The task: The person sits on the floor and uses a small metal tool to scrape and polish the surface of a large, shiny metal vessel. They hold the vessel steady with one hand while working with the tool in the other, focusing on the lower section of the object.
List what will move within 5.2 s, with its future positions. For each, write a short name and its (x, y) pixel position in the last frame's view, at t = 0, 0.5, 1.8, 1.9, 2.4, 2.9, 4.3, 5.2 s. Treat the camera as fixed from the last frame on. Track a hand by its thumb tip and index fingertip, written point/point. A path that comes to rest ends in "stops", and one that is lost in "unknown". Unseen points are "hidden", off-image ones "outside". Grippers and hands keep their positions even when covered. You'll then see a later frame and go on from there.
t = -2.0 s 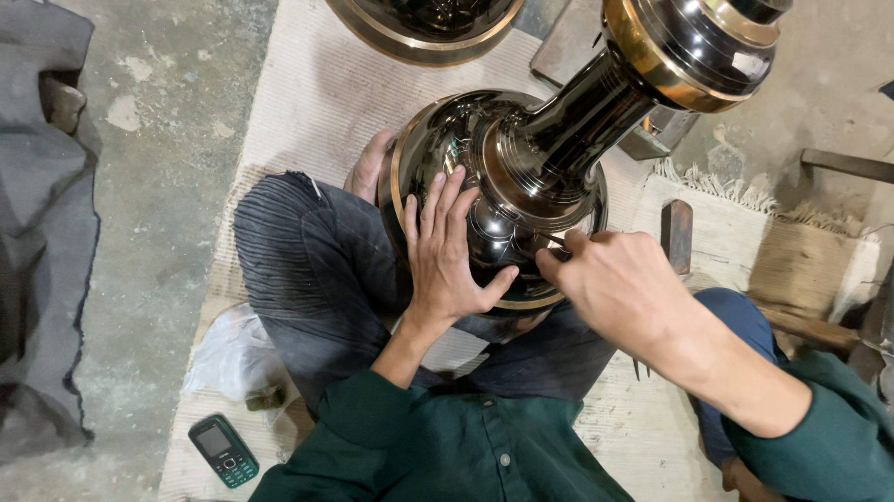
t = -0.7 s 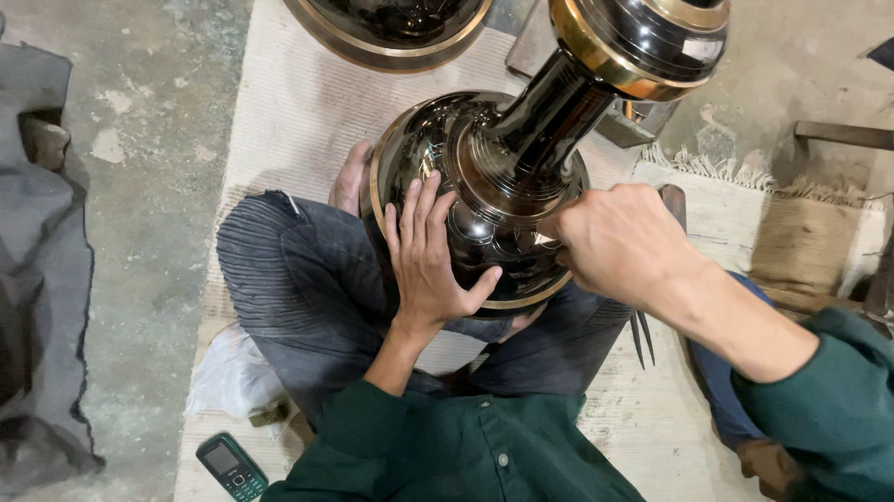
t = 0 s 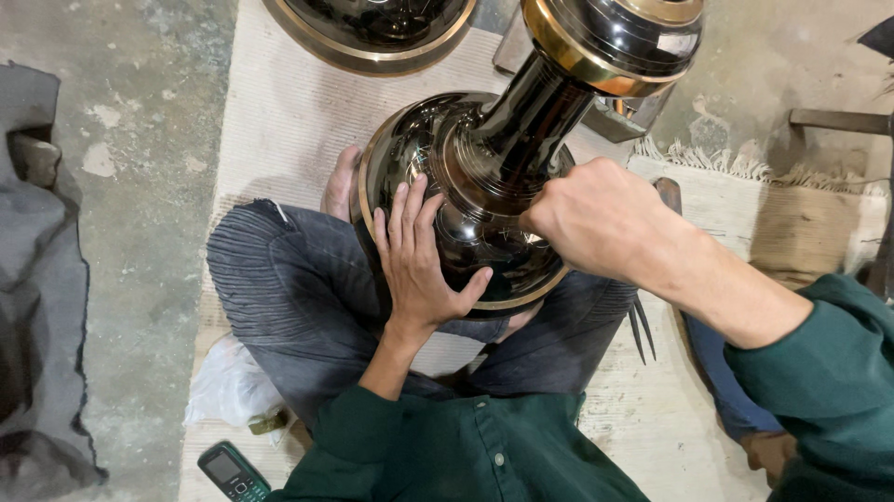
dark metal divider compass: (565, 229) (598, 226) (584, 234) (582, 233) (576, 232) (575, 233) (566, 233) (564, 233)
left hand: (491, 263)/(437, 194) (490, 223)/(439, 141) (531, 244)/(470, 176) (532, 241)/(468, 178) stops
right hand: (555, 218)/(548, 223) (586, 259)/(575, 214) (579, 251)/(575, 214) (578, 249)/(572, 213) (575, 251)/(566, 215) (573, 250)/(564, 218) (573, 251)/(559, 216) (572, 252)/(555, 217)

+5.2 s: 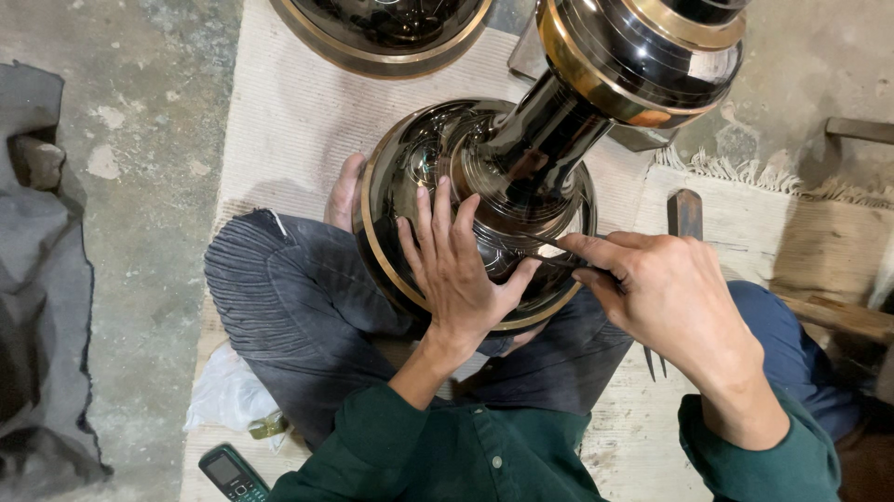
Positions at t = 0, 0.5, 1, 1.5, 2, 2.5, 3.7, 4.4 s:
dark metal divider compass: (576, 259) (575, 260) (574, 259) (574, 259) (572, 260) (543, 264) (538, 265) hidden
left hand: (539, 257)/(470, 195) (539, 258)/(470, 196) (539, 258)/(470, 196) (537, 257)/(470, 196) (536, 257)/(470, 195) (488, 287)/(442, 205) stops
right hand: (584, 279)/(567, 241) (583, 282)/(567, 244) (584, 282)/(567, 242) (582, 281)/(566, 242) (579, 278)/(563, 240) (580, 299)/(528, 259) (542, 292)/(553, 257) (587, 261)/(556, 251)

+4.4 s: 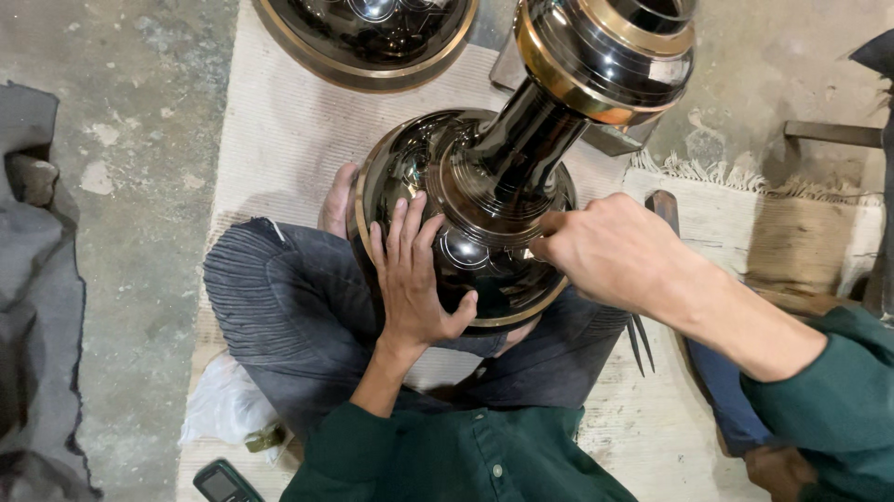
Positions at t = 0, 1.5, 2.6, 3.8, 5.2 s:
black metal vase with brass bands: (503, 170) (525, 179) (516, 172) stops
dark metal divider compass: hidden (651, 291) (588, 257) (574, 255) (544, 254)
left hand: (477, 287)/(437, 214) (584, 148)/(536, 57) (536, 260)/(474, 190) (527, 260)/(470, 194) (519, 270)/(469, 196)
right hand: (573, 253)/(545, 247) (629, 315)/(623, 268) (582, 272)/(579, 237) (580, 272)/(565, 239) (582, 270)/(547, 238)

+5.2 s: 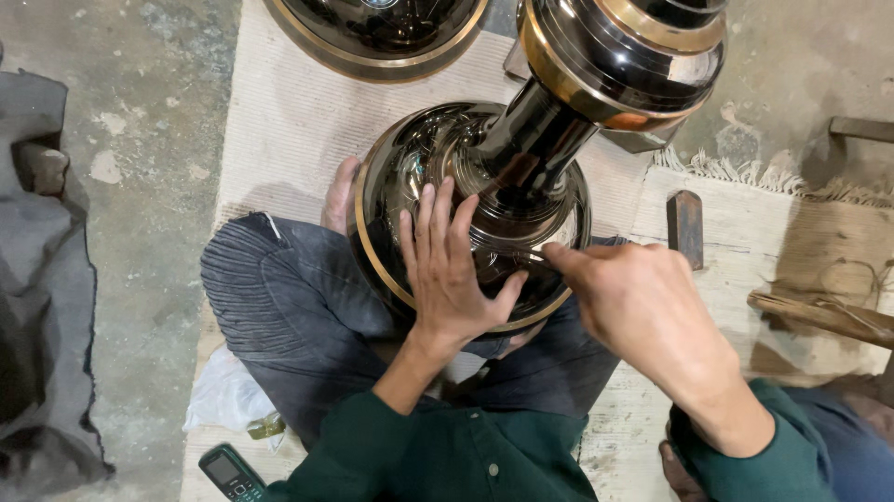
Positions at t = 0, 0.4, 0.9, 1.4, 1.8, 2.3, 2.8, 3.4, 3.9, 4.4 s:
dark metal divider compass: (542, 261) (538, 271) (536, 275) (535, 274) (539, 275) hidden hidden (629, 278) (633, 337) (613, 271)
left hand: (518, 273)/(466, 194) (496, 288)/(447, 204) (493, 287)/(446, 206) (495, 286)/(445, 205) (495, 287)/(448, 207) (494, 288)/(451, 209) (495, 288)/(452, 208) (506, 235)/(453, 138) (593, 124)/(592, 38) (541, 228)/(485, 124)
right hand: (582, 281)/(547, 244) (560, 306)/(520, 262) (566, 313)/(522, 269) (538, 298)/(550, 264) (552, 289)/(546, 258) (577, 253)/(566, 255) (570, 247)/(583, 255) (614, 306)/(603, 254) (619, 349)/(617, 314) (604, 283)/(606, 248)

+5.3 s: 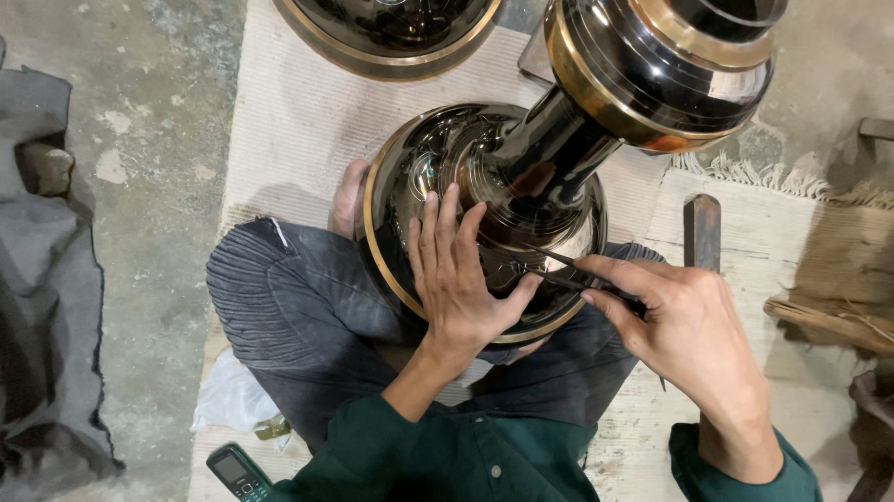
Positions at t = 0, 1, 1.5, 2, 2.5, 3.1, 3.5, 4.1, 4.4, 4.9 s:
dark metal divider compass: (587, 280) (575, 278) (572, 278) (569, 278) (558, 275) (537, 288) (542, 287) (538, 296) (541, 289) hidden
left hand: (533, 274)/(477, 202) (531, 275)/(474, 202) (531, 275)/(475, 204) (532, 275)/(474, 204) (523, 280)/(470, 204) (463, 303)/(443, 211) (461, 303)/(442, 212) (462, 305)/(446, 215) (462, 305)/(455, 222) (463, 304)/(457, 222)
right hand: (588, 301)/(584, 261) (585, 299)/(574, 263) (587, 302)/(571, 263) (589, 304)/(568, 263) (584, 300)/(557, 255) (562, 331)/(521, 274) (584, 327)/(533, 286) (548, 314)/(556, 277) (564, 299)/(551, 274) (591, 271)/(585, 276)

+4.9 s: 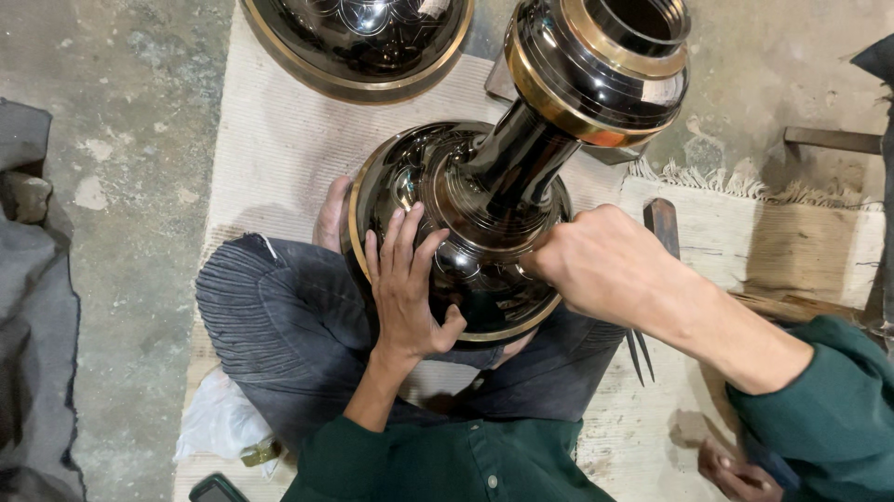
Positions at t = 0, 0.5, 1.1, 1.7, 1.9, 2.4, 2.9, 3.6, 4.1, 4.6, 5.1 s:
black metal vase with brass bands: (500, 185) (499, 185) (500, 179) (505, 186) (513, 187) (515, 187) (515, 187) (513, 185) (518, 182) (516, 177) (511, 180)
dark metal divider compass: hidden hidden (618, 322) (591, 268) (578, 267) (566, 269) (561, 268) (525, 273) (529, 283) (541, 280) (528, 288)
left hand: (453, 306)/(444, 229) (456, 307)/(445, 232) (594, 148)/(556, 70) (544, 213)/(503, 115) (521, 273)/(471, 187) (520, 276)/(460, 205) (518, 276)/(458, 207) (511, 287)/(456, 213) (490, 305)/(449, 224) (456, 327)/(448, 266) (452, 352)/(436, 295)
right hand: (567, 263)/(562, 268) (557, 262)/(567, 266) (607, 345)/(600, 299) (595, 275)/(587, 250) (579, 284)/(574, 248) (571, 288)/(565, 254) (568, 286)/(559, 256) (574, 299)/(522, 263) (553, 320)/(512, 273) (567, 312)/(528, 282) (539, 304)/(535, 268)

